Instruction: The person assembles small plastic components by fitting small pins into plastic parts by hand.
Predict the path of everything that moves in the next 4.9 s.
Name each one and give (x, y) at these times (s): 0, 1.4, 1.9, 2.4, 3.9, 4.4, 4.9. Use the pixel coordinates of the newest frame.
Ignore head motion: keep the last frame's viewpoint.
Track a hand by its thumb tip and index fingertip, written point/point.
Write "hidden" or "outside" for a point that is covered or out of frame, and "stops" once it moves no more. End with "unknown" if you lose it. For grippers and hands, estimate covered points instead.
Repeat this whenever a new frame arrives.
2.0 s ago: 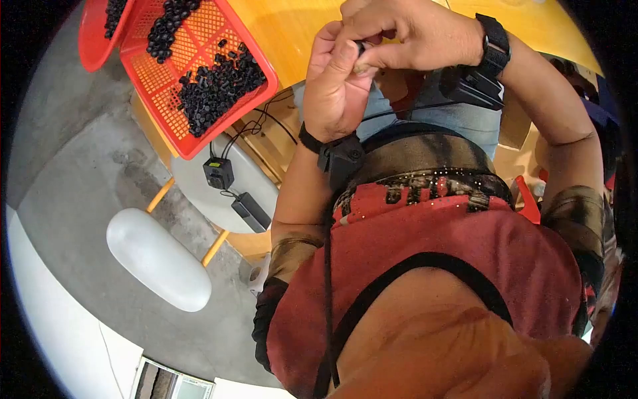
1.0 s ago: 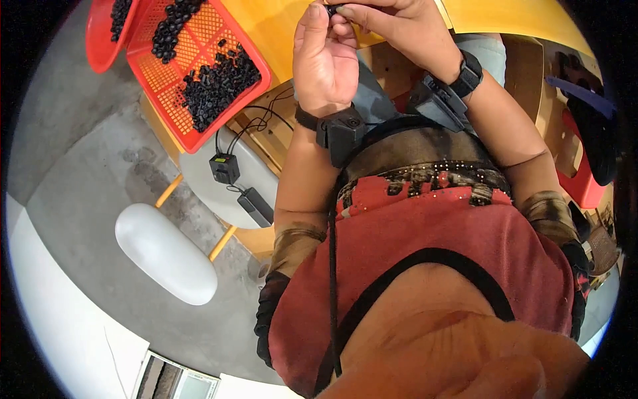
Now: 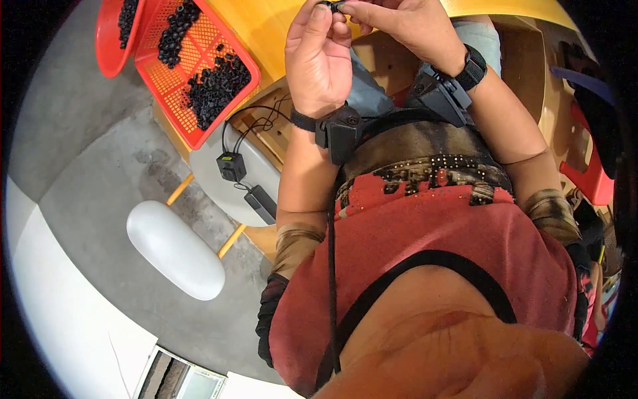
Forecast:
round black plastic housing: (326, 6) (332, 9) (333, 8) (330, 12) (331, 26) (337, 28) outside
small black plastic pin: (338, 5) (347, 7) (346, 10) (343, 18) (340, 23) hidden hidden
left hand: (311, 14)/outside (312, 14)/outside (317, 16)/outside (324, 17)/(293, 7) (327, 11)/outside (319, 28)/(322, 17) (299, 14)/(302, 11)
right hand: (347, 4)/outside (355, 10)/(345, 2) (353, 14)/(343, 8) (350, 26)/(351, 16) (344, 52)/(323, 41) (339, 42)/(346, 27) (345, 8)/outside

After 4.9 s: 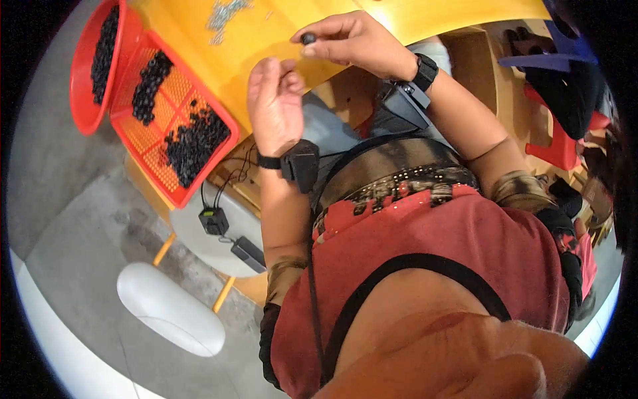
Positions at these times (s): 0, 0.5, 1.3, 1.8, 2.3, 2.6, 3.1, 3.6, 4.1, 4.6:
tiny silver metal spring: hidden (269, 16) (269, 16) (269, 16) (269, 16) (269, 16) (269, 16) (278, 30) (294, 34) (291, 36)
left hand: (269, 63)/(271, 60) (266, 62)/(262, 60) (273, 64)/(265, 61) (281, 60)/(275, 56) (278, 62)/(272, 58) (281, 61)/(274, 56) (282, 63)/(276, 60) (328, 369)/(428, 354) (319, 389)/(436, 393) (295, 386)/(380, 363)
right hand: (310, 53)/(297, 45) outside outside outside (278, 15)/(282, 12) (275, 13)/(278, 12) (289, 20)/(287, 12) (286, 24)/(287, 21) (301, 24)/(301, 18) (299, 30)/(298, 24)

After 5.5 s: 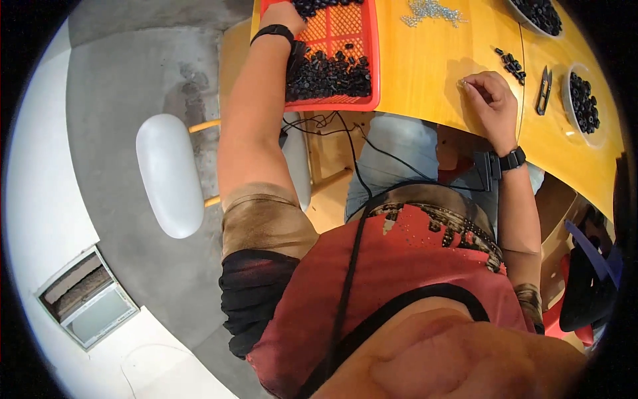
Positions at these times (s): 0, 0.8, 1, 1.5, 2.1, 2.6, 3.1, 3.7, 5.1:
tiny silver metal spring: (462, 84) (461, 84) (475, 82) (490, 189) (504, 209) (485, 179) (484, 170) hidden (462, 108)
round black plastic housing: hidden (299, 43) (332, 66) (432, 84) (446, 76) (445, 84) (455, 90) (457, 90) (446, 71)
left hand: (292, 24)/(285, 21) (290, 44)/(299, 35) (320, 73)/(339, 53) (418, 88)/(431, 66) (427, 77)/(439, 65) (436, 89)/(439, 68) (443, 86)/(450, 74) (448, 79)/(463, 74) (434, 64)/(442, 59)
right hand: (467, 87)/(467, 83) (466, 79)/(467, 75) (474, 74)/(473, 70) (464, 101)/(462, 93) (475, 101)/(473, 90) (467, 100)/(463, 92) (468, 99)/(467, 87) (466, 103)/(462, 83) (496, 84)/(495, 69)

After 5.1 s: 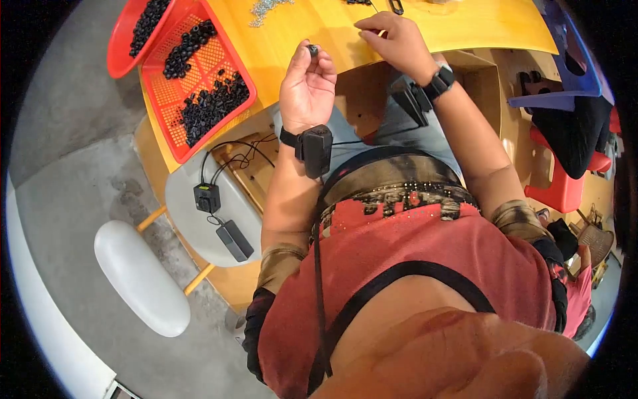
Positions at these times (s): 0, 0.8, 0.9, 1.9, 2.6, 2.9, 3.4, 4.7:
tiny silver metal spring: (314, 50) (301, 46) (302, 46) (330, 39) hidden hidden hidden hidden
round black plastic housing: (312, 50) (299, 47) (300, 46) (328, 40) (334, 40) (335, 41) (341, 45) (322, 68)
small black plastic pin: hidden hidden hidden (339, 37) (344, 39) (345, 41) (352, 46) (330, 73)
right hand: (366, 34)/(358, 23) outside outside (344, 37)/(338, 32) (349, 42)/(342, 34) (353, 41)/(351, 36) (358, 46)/(351, 41) (335, 82)/(333, 74)

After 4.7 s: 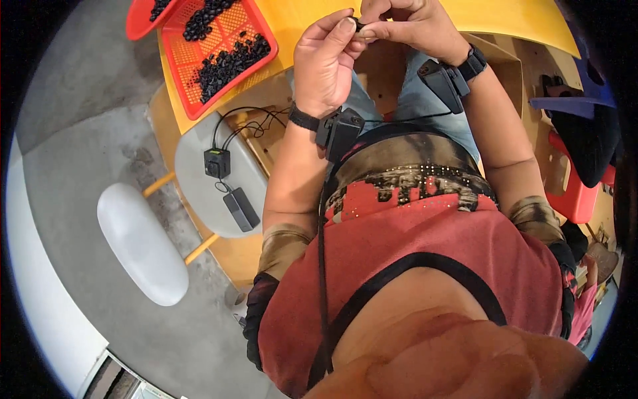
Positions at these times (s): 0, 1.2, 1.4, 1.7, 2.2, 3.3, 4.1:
round black plastic housing: (354, 24) (387, 27) (387, 31) (382, 28) (364, 13) (368, 10) (370, 8)
small black plastic pin: (363, 27) (395, 26) (390, 23) (383, 20) (372, 14) (382, 11) (382, 10)
left hand: (340, 24)/(342, 13) (376, 28)/(371, 9) (377, 31)/(372, 10) (373, 32)/(367, 6) (350, 16)/(351, 3) (355, 13)/(357, 3) (363, 14)/(359, 0)
right hand: (367, 36)/(365, 27) (393, 43)/(374, 29) (393, 50)/(372, 34) (388, 47)/(363, 24) (371, 19)/(365, 9) (387, 17)/(382, 9) (387, 14)/(380, 8)

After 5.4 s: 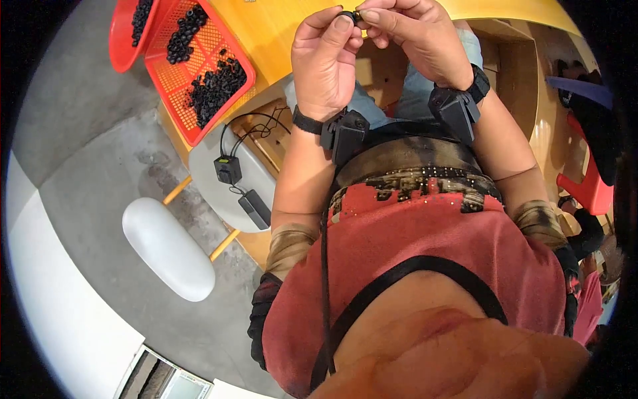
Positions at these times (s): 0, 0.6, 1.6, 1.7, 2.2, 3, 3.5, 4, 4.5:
round black plastic housing: (346, 17) (331, 10) (331, 6) (333, 7) (335, 13) (339, 31) (333, 39) (321, 19) (301, 9)
small black plastic pin: (358, 16) (343, 8) (343, 5) (344, 6) (345, 14) (344, 29) (341, 39) (330, 16) outside
left hand: (339, 26)/(332, 9) (320, 19)/(321, 4) (313, 12)/outside (314, 14)/(321, 0) (322, 21)/(321, 6) (329, 33)/(324, 9) (326, 43)/(314, 12) (307, 24)/(309, 9) (287, 16)/(296, 6)
right hand: (374, 16)/(358, 9) (352, 4)/(340, 2) (353, 7)/(343, 1) (354, 9)/(344, 1) (352, 15)/(343, 6) (359, 50)/(326, 37) (351, 60)/(314, 47) (332, 23)/(320, 15) (348, 3)/outside

